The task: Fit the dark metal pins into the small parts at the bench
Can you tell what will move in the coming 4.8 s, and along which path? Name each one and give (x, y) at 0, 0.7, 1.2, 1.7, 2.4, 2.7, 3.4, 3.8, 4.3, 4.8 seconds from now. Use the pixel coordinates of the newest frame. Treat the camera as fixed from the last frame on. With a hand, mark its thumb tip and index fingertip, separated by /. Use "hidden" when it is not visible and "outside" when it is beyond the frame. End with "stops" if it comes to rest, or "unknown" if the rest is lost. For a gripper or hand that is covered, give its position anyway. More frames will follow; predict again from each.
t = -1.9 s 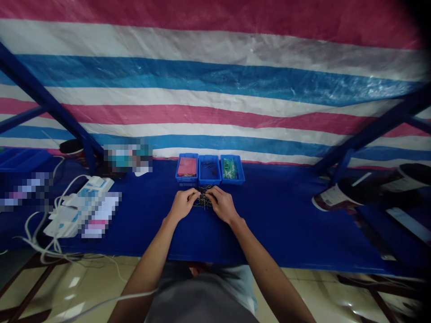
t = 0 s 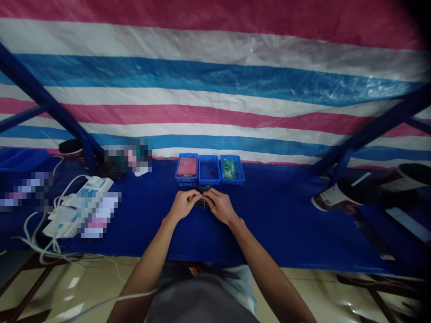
right hand: (204, 197)/(201, 197) (204, 196)/(203, 194) (205, 196)/(202, 196) (206, 194)/(205, 198) (206, 196)/(203, 197) (205, 196)/(204, 198) (206, 196)/(203, 197) (206, 196)/(205, 197) (206, 194)/(210, 203) (206, 196)/(206, 194)

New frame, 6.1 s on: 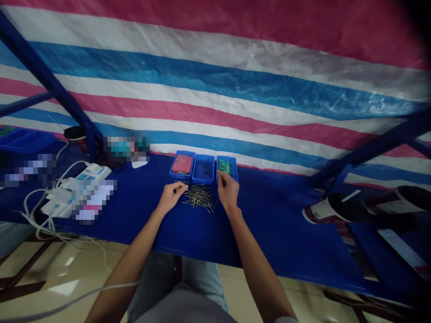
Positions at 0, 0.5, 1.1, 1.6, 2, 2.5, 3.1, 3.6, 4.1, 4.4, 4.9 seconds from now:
dark metal pin: hidden hidden (215, 202) (201, 193) (191, 191) stops
right hand: (219, 175)/(215, 172) (215, 190)/(213, 189) (217, 202)/(215, 202) (201, 193)/(202, 194) (193, 193)/(191, 194) stops

